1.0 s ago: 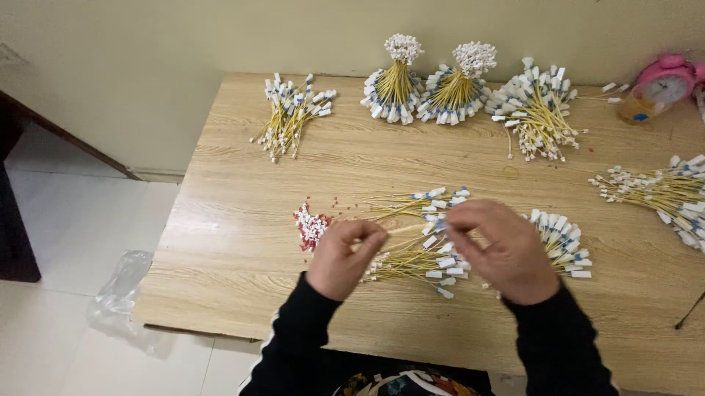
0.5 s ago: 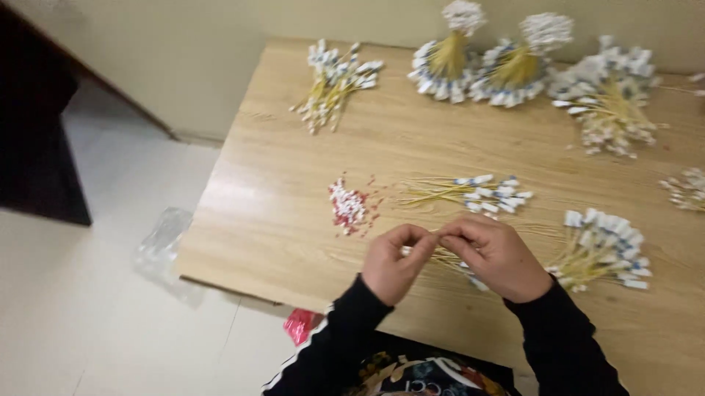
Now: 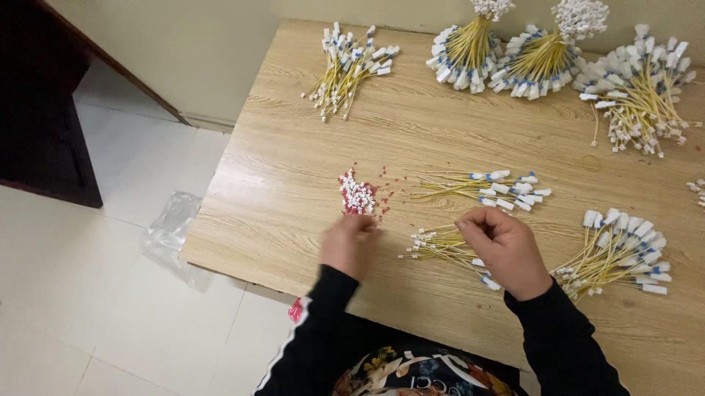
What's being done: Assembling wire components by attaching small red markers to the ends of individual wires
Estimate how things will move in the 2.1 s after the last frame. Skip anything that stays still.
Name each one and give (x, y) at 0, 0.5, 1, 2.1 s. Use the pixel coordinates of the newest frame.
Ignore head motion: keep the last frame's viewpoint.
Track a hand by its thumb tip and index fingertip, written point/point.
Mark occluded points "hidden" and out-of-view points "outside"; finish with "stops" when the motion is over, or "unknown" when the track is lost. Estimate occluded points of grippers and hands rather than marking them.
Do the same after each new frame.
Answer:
yellow wire with white connector: (454, 225) (450, 227) (461, 229) (477, 237)
small white end cap: hidden hidden (421, 217) (443, 229)
left hand: (379, 232)/(373, 222) (356, 227)/(355, 222) (416, 218)/(417, 211) (436, 224)/(445, 221)
right hand: (459, 226)/(459, 225) (456, 230)/(454, 227) (457, 230)/(458, 225) (471, 230)/(471, 239)

